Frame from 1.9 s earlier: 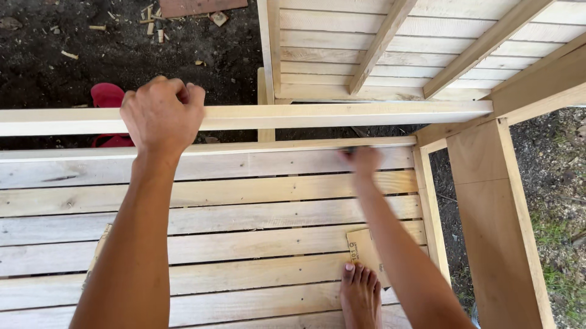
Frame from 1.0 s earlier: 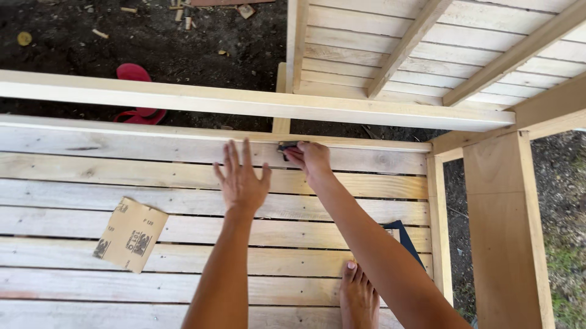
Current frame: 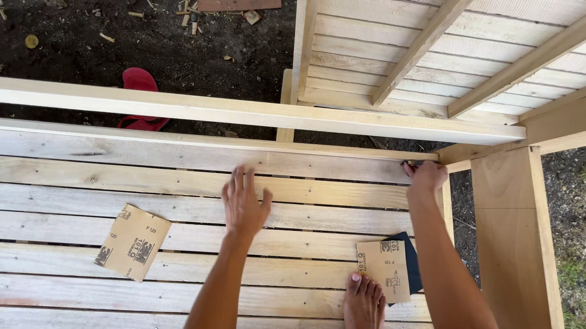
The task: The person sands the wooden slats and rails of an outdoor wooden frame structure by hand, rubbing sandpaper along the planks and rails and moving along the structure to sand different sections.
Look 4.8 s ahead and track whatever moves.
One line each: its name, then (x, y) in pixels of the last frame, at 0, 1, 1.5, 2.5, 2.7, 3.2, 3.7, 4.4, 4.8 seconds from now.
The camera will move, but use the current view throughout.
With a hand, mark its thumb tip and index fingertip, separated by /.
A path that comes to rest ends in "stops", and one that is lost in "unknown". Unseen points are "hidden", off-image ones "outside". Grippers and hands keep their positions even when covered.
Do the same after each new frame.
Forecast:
small folded dark sandpaper piece: (409, 164) (335, 162) (328, 164) (265, 161) (216, 155) (270, 156) (187, 149) (94, 265) outside
left hand: (268, 191)/(253, 166) (267, 210)/(255, 186) (334, 166)/(342, 176) (269, 159)/(276, 163) (231, 156)/(230, 156) (261, 151)/(269, 156) (199, 149)/(197, 148) (147, 300)/(147, 303) outside
right hand: (423, 157)/(425, 156) (349, 158)/(350, 160) (347, 159)/(342, 163) (284, 124)/(315, 142) (285, 125)/(321, 142) (290, 123)/(327, 140) (298, 122)/(330, 133) (267, 98)/(309, 94) (289, 110)/(327, 107)

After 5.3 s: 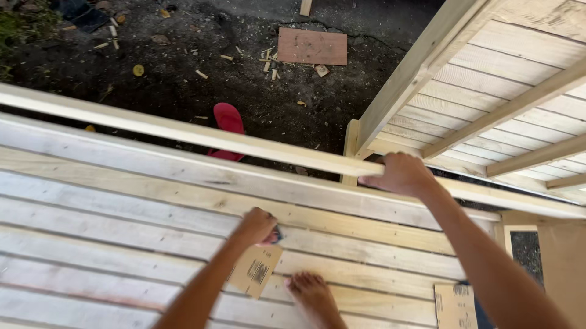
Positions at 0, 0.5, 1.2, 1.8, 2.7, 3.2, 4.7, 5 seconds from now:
small folded dark sandpaper piece: (274, 234) (261, 190) (262, 189) (149, 166) (208, 174) (222, 175) (326, 255) (339, 257)
left hand: (276, 217)/(275, 229) (259, 185)/(265, 188) (253, 182)/(259, 188) (171, 164)/(162, 169) (217, 173)/(215, 172) (224, 173)/(229, 174) (256, 188)/(239, 178) (273, 213)/(265, 190)
right hand: (361, 182)/(384, 173) (366, 190)/(385, 177) (316, 176)/(339, 164) (321, 176)/(344, 164) (317, 174)/(344, 161) (316, 174)/(343, 159) (341, 247)/(335, 254) (352, 249)/(346, 257)

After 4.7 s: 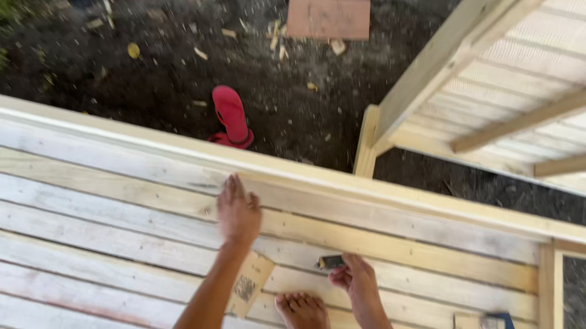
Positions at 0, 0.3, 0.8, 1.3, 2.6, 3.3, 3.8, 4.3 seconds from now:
small folded dark sandpaper piece: (331, 262) (345, 266) (299, 228) (355, 211) (314, 195) (406, 217) (379, 212) (376, 211)
left hand: (253, 187)/(235, 175) (273, 213)/(265, 188) (222, 87)/(218, 108) (246, 90)/(236, 117) (236, 99)/(225, 119) (239, 100)/(230, 122) stops
right hand: (348, 255)/(341, 262) (360, 258)/(353, 266) (310, 221)/(306, 228) (370, 207)/(369, 203) (319, 185)/(328, 188) (408, 206)/(417, 209) (386, 207)/(380, 206) (380, 205)/(383, 206)

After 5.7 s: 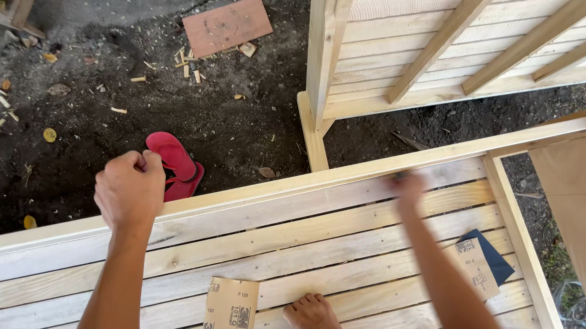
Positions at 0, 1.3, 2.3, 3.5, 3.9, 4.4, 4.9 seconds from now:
small folded dark sandpaper piece: (398, 177) (410, 161) (318, 190) (276, 209) (319, 208) (378, 185) (324, 207)
right hand: (406, 167)/(397, 169) (401, 171)/(411, 164) (318, 206)/(310, 185) (274, 220)/(273, 213) (315, 216)/(318, 209) (370, 185)/(382, 176) (322, 220)/(324, 207)

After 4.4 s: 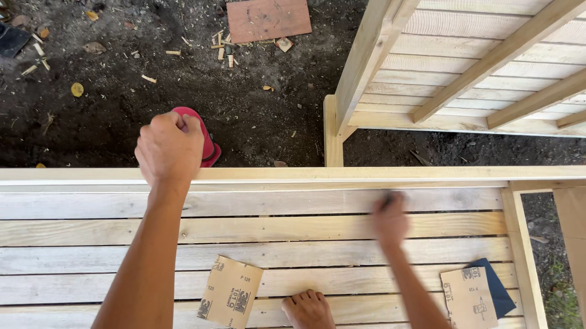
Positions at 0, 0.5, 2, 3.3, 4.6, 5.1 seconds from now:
small folded dark sandpaper piece: (388, 199) (332, 210) (458, 195) (393, 194) (392, 193) (379, 193)
left hand: (188, 118)/(185, 139) (180, 119)/(177, 138) (176, 122)/(171, 139) (351, 218)/(354, 196) (309, 213)/(311, 178) (314, 213)/(314, 178)
right hand: (381, 198)/(394, 192) (328, 223)/(332, 211) (459, 191)/(466, 190) (396, 192)/(405, 192) (397, 188)/(401, 187) (383, 190)/(386, 187)

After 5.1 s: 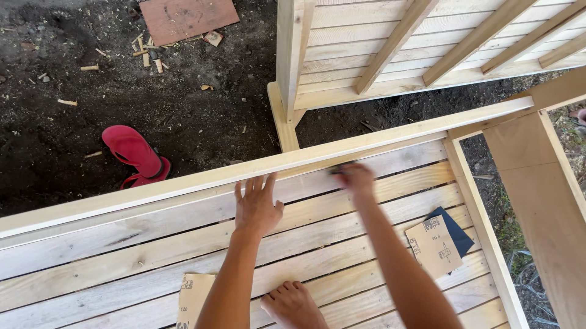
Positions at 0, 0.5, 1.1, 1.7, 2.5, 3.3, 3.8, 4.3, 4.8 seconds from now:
small folded dark sandpaper piece: (341, 169) (281, 184) (262, 192) (269, 187) (190, 196) (140, 208) (72, 227) (197, 192) (160, 193)
left hand: (280, 204)/(272, 169) (276, 192)/(271, 182) (255, 186)/(264, 189) (273, 191)/(275, 190) (193, 192)/(205, 199) (143, 207)/(150, 200) (83, 220)/(90, 217) (199, 192)/(206, 192) (155, 194)/(164, 194)
right hand: (344, 165)/(346, 161) (286, 184)/(286, 186) (308, 195)/(310, 207) (309, 217)/(308, 219) (135, 175)/(140, 162) (139, 192)/(158, 171) (190, 175)/(192, 159) outside outside

